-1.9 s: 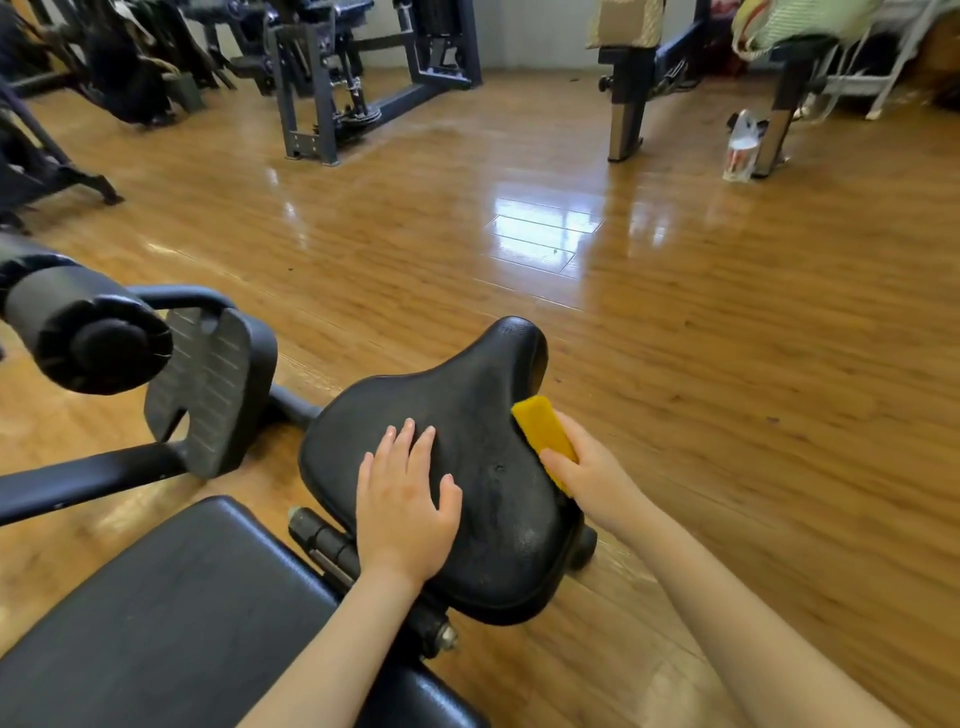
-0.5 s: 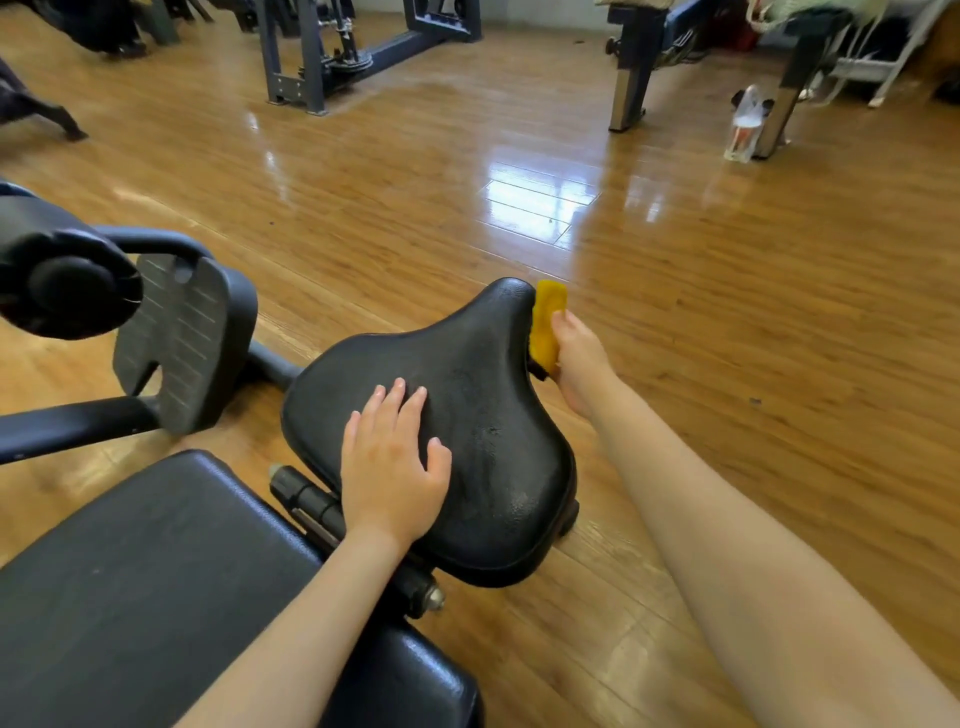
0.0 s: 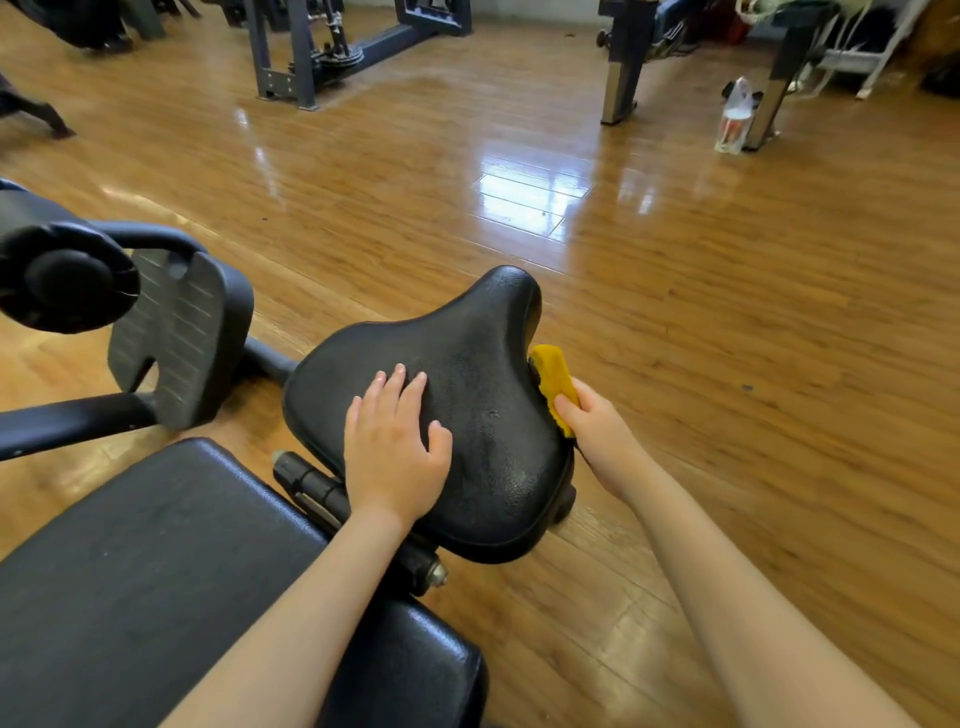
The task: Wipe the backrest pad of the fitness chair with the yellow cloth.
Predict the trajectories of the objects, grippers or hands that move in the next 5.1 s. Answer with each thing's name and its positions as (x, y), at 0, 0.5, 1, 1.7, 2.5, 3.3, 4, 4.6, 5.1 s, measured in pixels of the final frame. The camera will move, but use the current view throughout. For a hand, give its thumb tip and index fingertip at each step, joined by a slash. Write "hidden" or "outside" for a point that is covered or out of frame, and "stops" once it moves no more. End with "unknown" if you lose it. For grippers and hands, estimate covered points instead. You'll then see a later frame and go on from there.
yellow cloth with black trim: (554, 384) (567, 417) (567, 438) (525, 518) (342, 490) (305, 391) (291, 376) (321, 325) (374, 303)
left hand: (435, 419)/(420, 373) (432, 421)/(417, 376) (431, 414)/(417, 368) (435, 417)/(418, 372) (241, 534)/(221, 476) (328, 382)/(276, 376) (309, 367)/(310, 387) (352, 344)/(350, 349) (395, 304)/(377, 330)
right hand: (550, 389)/(533, 377) (556, 417)/(553, 396) (560, 438)/(566, 404) (508, 532)/(541, 482) (337, 524)/(309, 452) (444, 399)/(451, 354) (454, 400)/(457, 355) (458, 408)/(457, 364) (457, 406)/(458, 366)

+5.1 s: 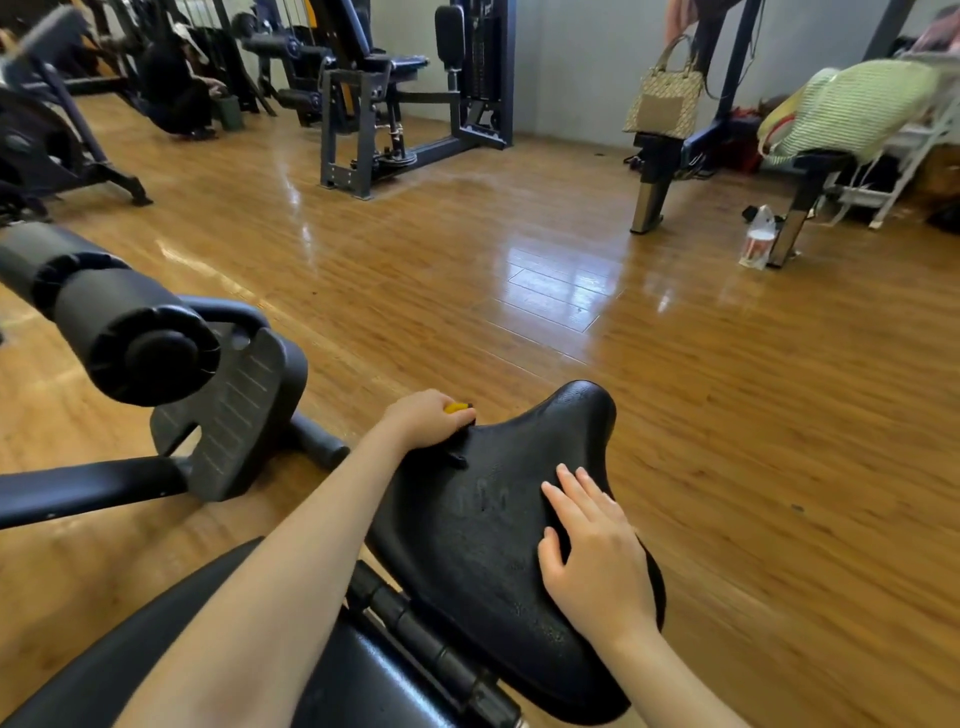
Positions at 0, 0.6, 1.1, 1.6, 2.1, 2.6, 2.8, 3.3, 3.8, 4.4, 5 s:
yellow cloth with black trim: (456, 408) (467, 417) (547, 387) (524, 403) (564, 383) (544, 463) (533, 479) (553, 389) (596, 372) (607, 390) (625, 406)
left hand: (477, 411)/(455, 435) (486, 423)/(468, 440) (566, 381)/(556, 411) (541, 398)/(522, 424) (586, 385)/(583, 397) (570, 468)/(571, 451) (531, 480)/(527, 416) (467, 529)/(433, 465) stops
right hand: (547, 531)/(545, 485) (551, 535)/(546, 488) (548, 532)/(544, 484) (560, 530)/(577, 486) (561, 533)/(577, 489) (605, 503)/(608, 461) (625, 484)/(630, 438) (567, 406)/(548, 378) (587, 375)/(586, 359) (612, 371)/(601, 369) (614, 404)/(606, 388)

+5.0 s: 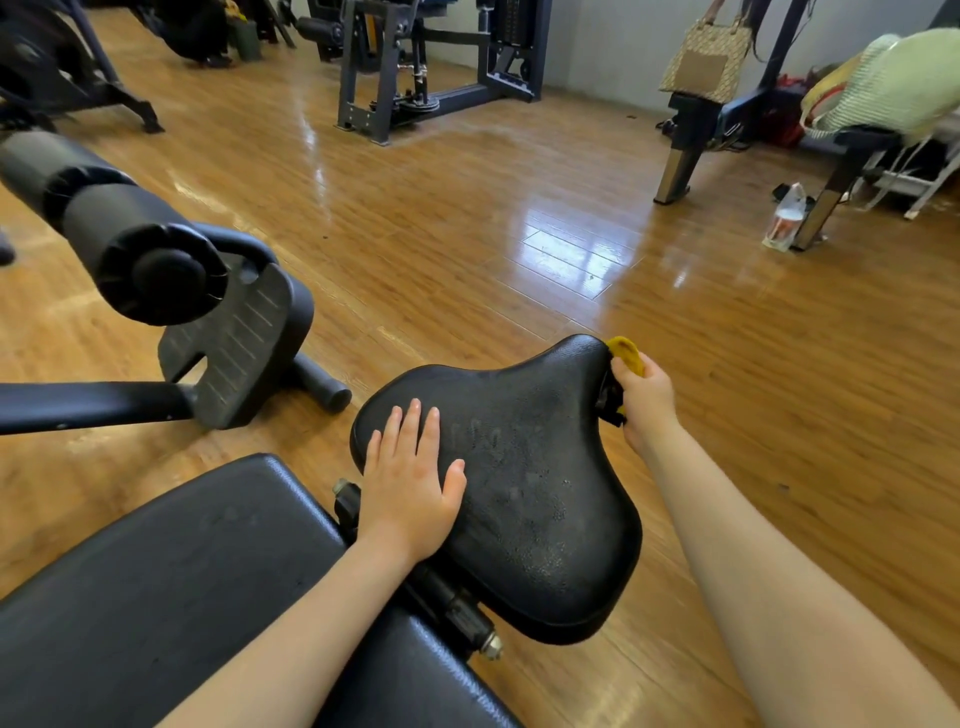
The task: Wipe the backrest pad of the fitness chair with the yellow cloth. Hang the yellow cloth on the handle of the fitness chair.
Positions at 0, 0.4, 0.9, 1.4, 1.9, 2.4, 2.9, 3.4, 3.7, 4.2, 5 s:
yellow cloth with black trim: (624, 362) (617, 448) (697, 686) (701, 696) outside hidden hidden hidden hidden hidden hidden
left hand: (457, 460)/(430, 401) (454, 448)/(428, 399) (479, 641)/(466, 569) (467, 662)/(459, 605) unknown
right hand: (614, 359)/(607, 343) (610, 457)/(593, 433) (701, 657)/(683, 609) (699, 671)/(671, 626) outside unknown

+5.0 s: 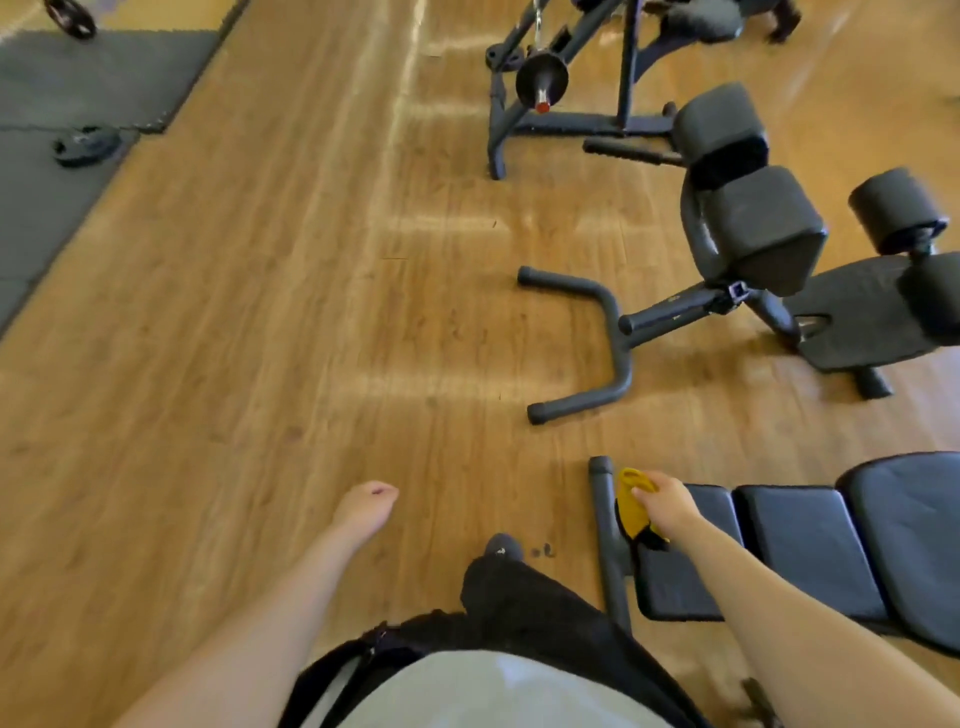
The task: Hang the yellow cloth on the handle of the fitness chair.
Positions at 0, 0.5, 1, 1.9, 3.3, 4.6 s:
yellow cloth with black trim: (634, 503) (680, 343) (702, 161) (745, 92) (743, 115) (684, 284)
left hand: (393, 487)/(396, 492) (514, 288)/(515, 300) (705, 142)/(715, 141) (770, 61)/(769, 75) (762, 73)/(762, 87) (678, 270)/(679, 268)
right hand: (636, 491)/(630, 480) (687, 324)/(684, 322) (714, 152)/(717, 144) (767, 79)/(776, 64) (794, 99)/(797, 87) (687, 302)/(692, 292)

